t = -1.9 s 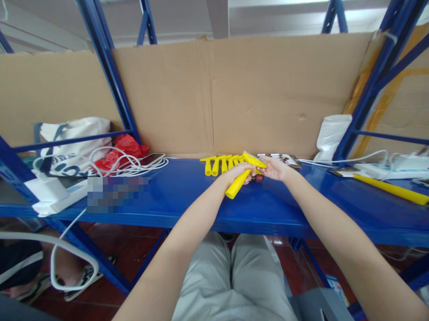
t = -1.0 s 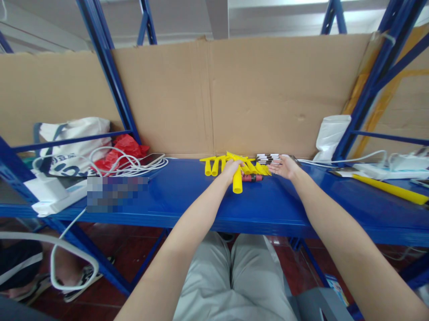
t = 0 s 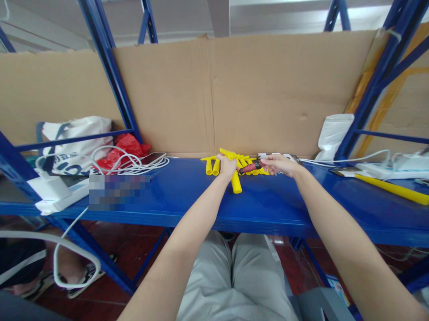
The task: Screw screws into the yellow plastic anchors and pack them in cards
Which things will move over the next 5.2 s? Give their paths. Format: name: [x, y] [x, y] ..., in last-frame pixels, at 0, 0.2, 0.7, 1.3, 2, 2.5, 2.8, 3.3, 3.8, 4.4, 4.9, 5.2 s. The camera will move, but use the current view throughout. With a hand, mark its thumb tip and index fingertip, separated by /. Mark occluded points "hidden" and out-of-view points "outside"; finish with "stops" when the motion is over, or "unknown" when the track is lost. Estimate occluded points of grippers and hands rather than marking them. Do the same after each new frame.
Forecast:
red and black screwdriver: [251, 168] [260, 160] [276, 149] [277, 147] [277, 147] [271, 148] [270, 148] [270, 147] [267, 149] [268, 147] stops
left hand: [235, 159]/[227, 154] [237, 160]/[228, 154] [243, 164]/[235, 157] [250, 169]/[243, 161] [249, 169]/[242, 161] [243, 167]/[238, 160] [241, 165]/[236, 158] stops
right hand: [257, 161]/[263, 165] [268, 145]/[274, 151] [292, 134]/[295, 143] [293, 134]/[296, 143] [291, 135]/[295, 142] [287, 135]/[284, 142] [283, 134]/[283, 141] [279, 134]/[282, 141] [276, 137]/[280, 144] [277, 135]/[281, 141] stops

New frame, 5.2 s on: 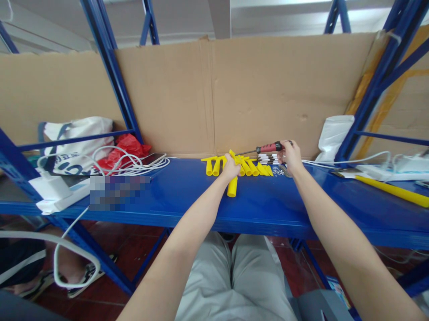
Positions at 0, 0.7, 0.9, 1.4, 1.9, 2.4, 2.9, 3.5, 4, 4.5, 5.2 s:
red and black screwdriver: [269, 148] [270, 149] [270, 149] [270, 148] [269, 149] [270, 150] [270, 149] [270, 149] [270, 150] [273, 149] [271, 161]
right hand: [279, 136]/[283, 143] [282, 135]/[283, 144] [283, 134]/[283, 143] [286, 133]/[283, 143] [282, 134]/[282, 144] [282, 135]/[283, 144] [281, 135]/[283, 144] [280, 135]/[283, 144] [281, 135]/[283, 145] [287, 138]/[288, 145] [281, 146]/[282, 152]

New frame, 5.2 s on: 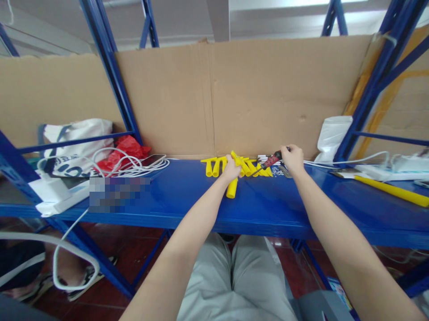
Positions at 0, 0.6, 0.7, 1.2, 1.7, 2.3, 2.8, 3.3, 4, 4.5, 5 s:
yellow T-shaped plastic scraper handle: [233, 178] [236, 179] [236, 179] [241, 183] [241, 182] [240, 182] [241, 182] [242, 179] stops
red and black screwdriver: [270, 161] [256, 177] stops
left hand: [239, 166]/[235, 159] [243, 167]/[239, 159] [245, 168]/[241, 160] [255, 173]/[252, 164] [256, 174]/[253, 165] [254, 174]/[251, 165] [253, 173]/[250, 164] [255, 168]/[251, 162] [260, 168]/[264, 167] [260, 167]/[261, 168] [253, 164]/[247, 153]
right hand: [280, 147]/[281, 152] [260, 170]/[265, 177] [260, 171]/[265, 177] [253, 160]/[256, 162] [254, 162]/[255, 164] [268, 157]/[267, 159] [279, 171]/[279, 173] [272, 162]/[271, 167] [263, 161]/[252, 159] [264, 161]/[253, 159] [281, 161]/[273, 162]

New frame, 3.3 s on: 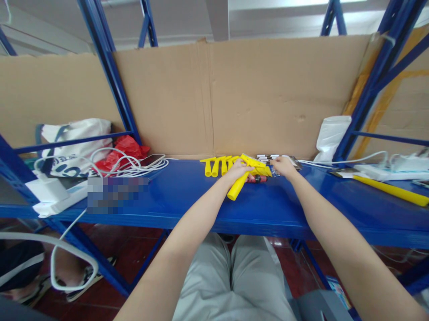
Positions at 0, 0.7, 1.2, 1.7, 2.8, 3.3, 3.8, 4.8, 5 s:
yellow T-shaped plastic scraper handle: [241, 179] [243, 179] [244, 179] [242, 177] [232, 173] [232, 174] [233, 173] [237, 175] [237, 175]
thin metal scraper blade: hidden hidden hidden [248, 151] hidden [287, 161] [286, 170] hidden hidden
left hand: [254, 168]/[250, 162] [259, 167]/[263, 167] [258, 167]/[260, 168] [252, 163]/[246, 153] [245, 172]/[257, 164] stops
right hand: [271, 162]/[270, 167] [262, 161]/[251, 159] [263, 160]/[252, 159] [280, 161]/[272, 162] [257, 167]/[261, 168] [285, 160]/[286, 160] [283, 169]/[286, 171] [260, 169]/[250, 166] [261, 169]/[251, 169]

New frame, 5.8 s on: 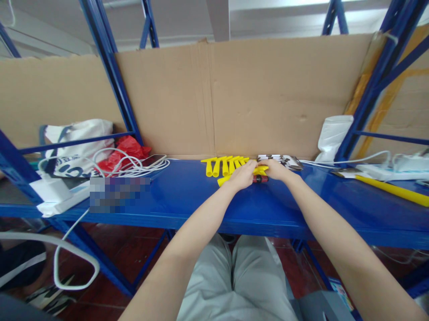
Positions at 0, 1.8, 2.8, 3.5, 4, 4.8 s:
yellow T-shaped plastic scraper handle: [238, 175] [238, 175] [246, 166] [265, 161] [267, 163] [226, 154]
left hand: [250, 174]/[258, 168] [249, 172]/[259, 164] [245, 171]/[250, 157] [256, 171]/[260, 160] [267, 176]/[267, 159] [230, 159]/[225, 149]
right hand: [261, 170]/[254, 171] [264, 169]/[262, 169] [263, 159]/[266, 161] [279, 152]/[285, 155] unknown

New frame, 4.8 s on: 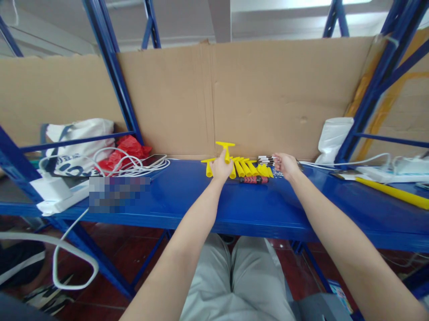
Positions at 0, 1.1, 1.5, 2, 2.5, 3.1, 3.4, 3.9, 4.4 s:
yellow T-shaped plastic scraper handle: [227, 155] [203, 166] stops
left hand: [230, 160]/[225, 149] [208, 164]/[205, 162] [214, 168]/[214, 165] [212, 168]/[214, 165] [212, 166]/[208, 163] [229, 162]/[228, 159] [241, 172]/[243, 169] [238, 173]/[242, 170] [236, 173]/[241, 170]
right hand: [274, 155]/[274, 155] [270, 157]/[271, 157] [269, 158]/[270, 158] [270, 159]/[269, 158] [269, 159]/[269, 159] [267, 159]/[268, 160] [268, 160]/[268, 161] [339, 172]/[338, 174] unknown

